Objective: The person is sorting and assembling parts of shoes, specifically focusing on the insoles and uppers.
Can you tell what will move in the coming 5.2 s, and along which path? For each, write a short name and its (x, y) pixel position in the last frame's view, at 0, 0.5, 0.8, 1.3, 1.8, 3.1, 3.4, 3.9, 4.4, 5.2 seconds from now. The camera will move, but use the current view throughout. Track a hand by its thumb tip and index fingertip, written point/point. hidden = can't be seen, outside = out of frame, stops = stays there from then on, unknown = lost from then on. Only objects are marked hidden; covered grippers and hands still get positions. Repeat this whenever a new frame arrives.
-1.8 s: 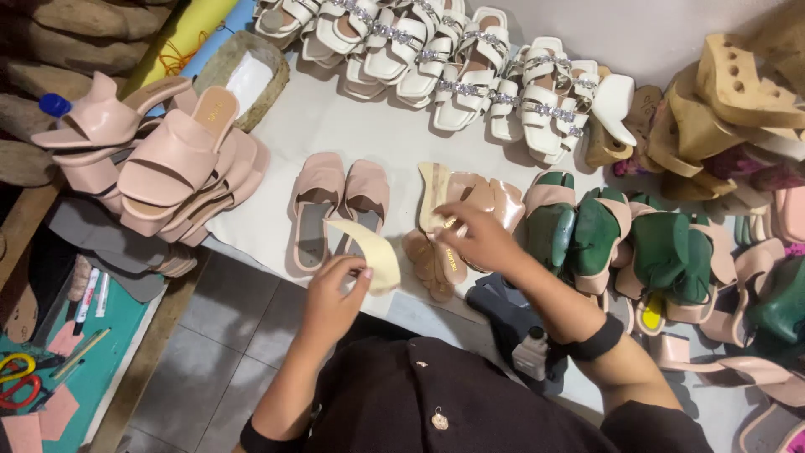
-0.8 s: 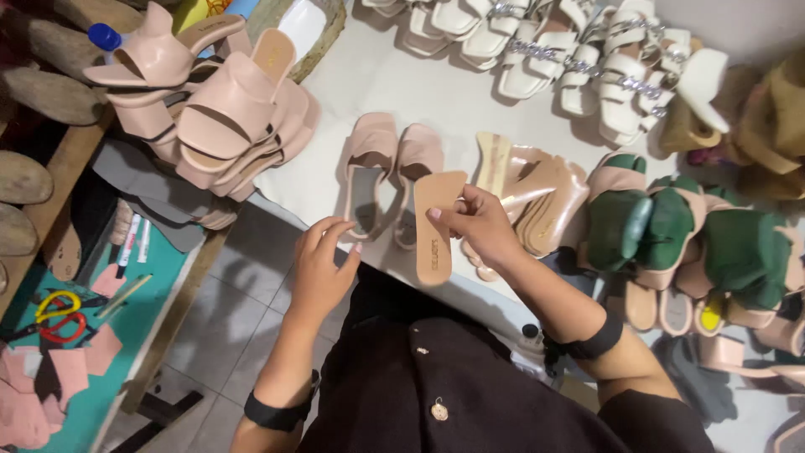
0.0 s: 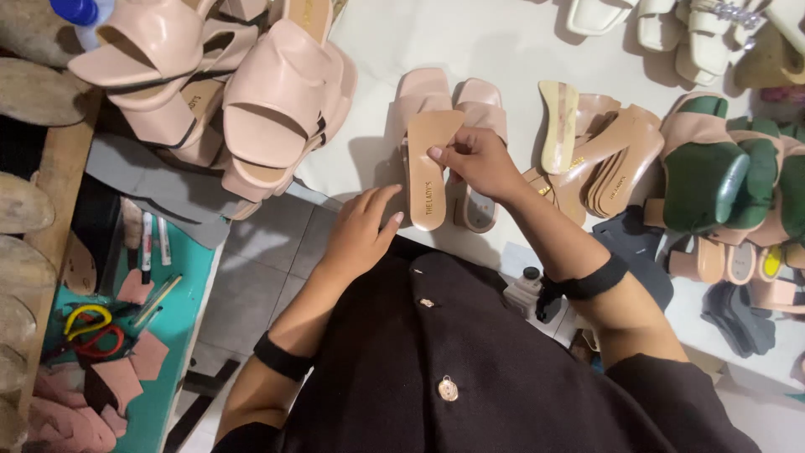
left hand: (399, 217)/(394, 185) (400, 219)/(415, 192) (402, 226)/(414, 192) (398, 229)/(412, 192) (399, 225)/(420, 199) (404, 232)/(430, 218) stops
right hand: (433, 150)/(435, 158) (430, 152)/(434, 159) (433, 150)/(434, 153) (434, 146)/(441, 152) (433, 147)/(437, 150) (429, 153)/(437, 146) (426, 153)/(442, 144) (428, 145)/(441, 139) (424, 148)/(432, 138) (409, 178)/(403, 139)

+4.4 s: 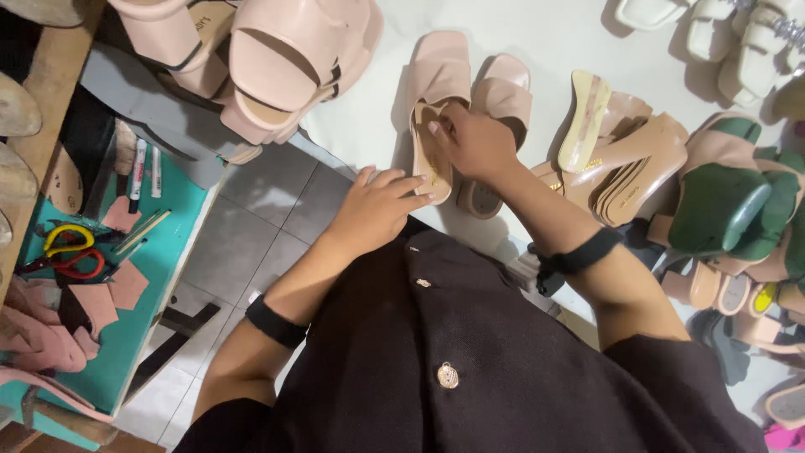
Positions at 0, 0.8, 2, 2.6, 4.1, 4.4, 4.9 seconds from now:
tan insole with gold lettering: (433, 154) (426, 157) (427, 159) (422, 159) (422, 164) stops
left hand: (404, 211)/(431, 198) (399, 211)/(431, 196) (399, 203)/(422, 172) (397, 204)/(422, 196) (419, 167)/(414, 120) stops
right hand: (435, 126)/(446, 119) (414, 156)/(415, 115) (446, 218)/(433, 191) (440, 222)/(432, 208) (427, 162)/(432, 126) (424, 161)/(431, 121) (424, 161)/(428, 130)

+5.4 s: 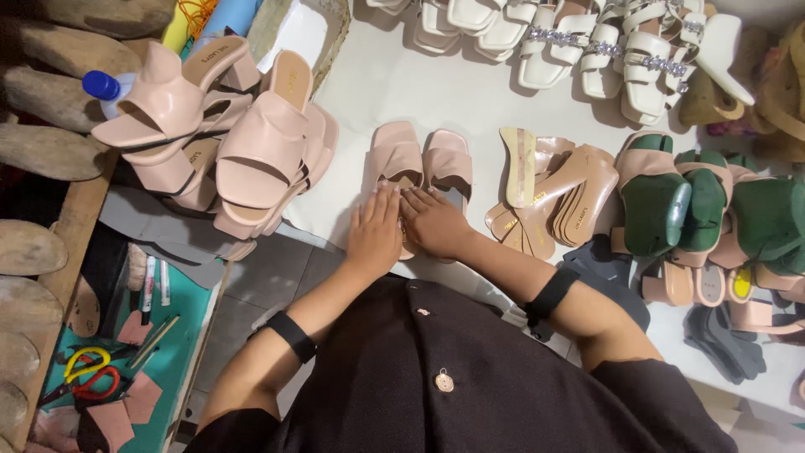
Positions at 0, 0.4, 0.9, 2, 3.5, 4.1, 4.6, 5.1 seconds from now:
tan insole with gold lettering: (404, 214) (401, 213) (394, 204) (399, 221) (397, 205) (389, 206) (393, 199) (395, 195)
left hand: (398, 228)/(391, 188) (397, 223)/(393, 186) (400, 253)/(395, 214) (404, 262)/(396, 226) (396, 250)/(391, 210) (375, 227)/(363, 190) (385, 220)/(370, 186) (394, 204)/(384, 167)
right hand: (406, 223)/(401, 195) (407, 224)/(401, 193) (421, 252)/(399, 233) (381, 205)/(381, 184) (400, 252)/(395, 210) (385, 258)/(385, 208) (387, 246)/(392, 186) (395, 253)/(396, 216)

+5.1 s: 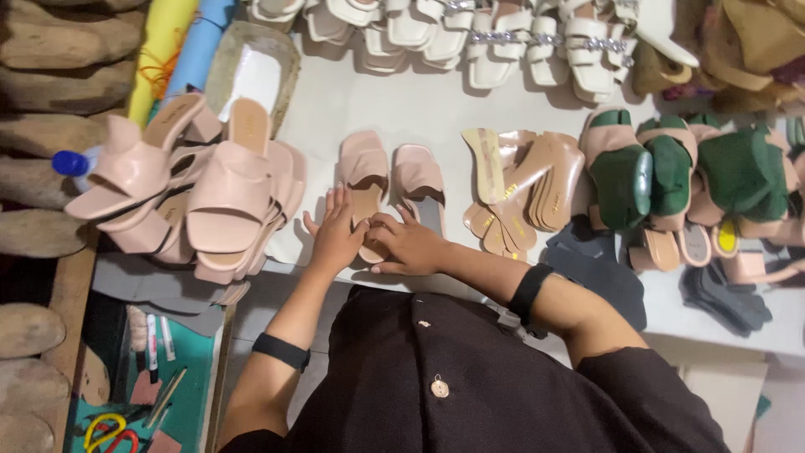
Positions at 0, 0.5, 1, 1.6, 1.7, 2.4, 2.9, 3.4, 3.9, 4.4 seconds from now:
left hand: (367, 223)/(350, 190) (466, 217)/(467, 190) (502, 226)/(523, 205) (496, 230)/(517, 206) (497, 228)/(519, 206) (504, 212)/(536, 208) (503, 224)/(528, 208) (553, 198)/(540, 211) (545, 207)/(536, 217) (547, 205)/(534, 212)
right hand: (374, 271)/(369, 235) (523, 209)/(527, 195) (532, 215)/(535, 203) (534, 213)/(536, 206) (531, 215)/(537, 206) (546, 204)/(543, 208) (560, 199)/(556, 200) (557, 200)/(550, 201) stops

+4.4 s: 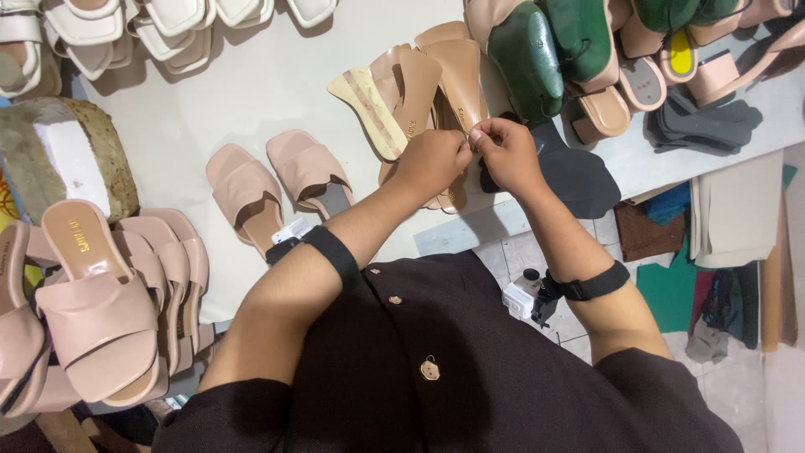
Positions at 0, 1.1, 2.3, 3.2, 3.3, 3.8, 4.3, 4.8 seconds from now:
tan insole with gold lettering: (462, 88) (491, 74) (536, 53) (415, 210) (420, 208) (209, 214) (332, 252) (403, 229)
tan insole with gold lettering: hidden (489, 71) (528, 44) (428, 163) (430, 164) (217, 168) (252, 199) (137, 159)
left hand: (466, 143)/(457, 154) (438, 156)/(433, 155) (491, 103)/(491, 94) (406, 235)/(407, 218) (403, 231)/(402, 223) (178, 237)/(182, 232) (176, 258)/(199, 248) (21, 246)/(57, 224)
right hand: (473, 133)/(472, 135) (539, 84)/(541, 84) (628, 44)/(621, 39) (429, 214)/(432, 205) (436, 210)/(438, 204) (650, 121)/(630, 128) (393, 234)/(383, 142) (413, 223)/(415, 219)

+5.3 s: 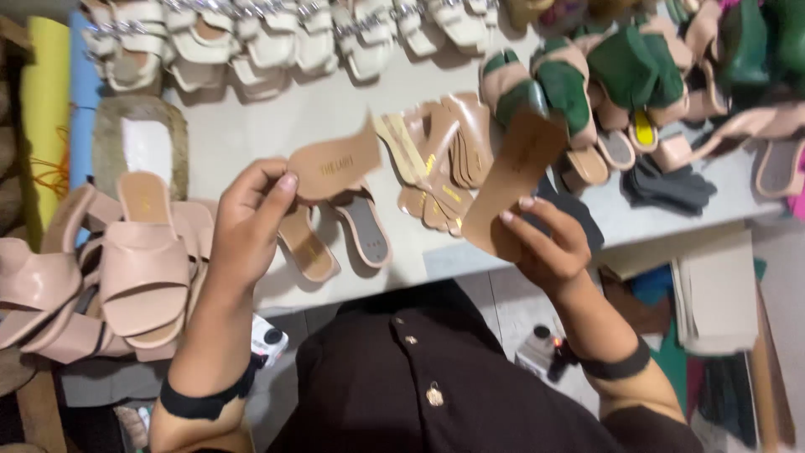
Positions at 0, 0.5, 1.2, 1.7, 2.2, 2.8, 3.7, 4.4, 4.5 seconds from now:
tan insole with gold lettering: (513, 182) (575, 182) (562, 190) (431, 268) (368, 225) (367, 215) (356, 217) stops
tan insole with gold lettering: (336, 162) (422, 181) (446, 135) stops
left hand: (291, 180)/(304, 178) (435, 199)/(422, 196) (506, 236)/(486, 213) (421, 264)/(420, 258) (352, 271)/(334, 235) (337, 268)/(333, 243) (348, 271)/(355, 253) (341, 267)/(358, 257) (352, 264)/(362, 259)
right hand: (507, 219)/(508, 214) (566, 220)/(583, 199) (570, 205)/(575, 187) (445, 257)/(421, 212) (373, 210)/(384, 210) (368, 198)/(376, 204) (358, 203)/(373, 207) (360, 200)/(373, 203) (357, 199)/(368, 201)

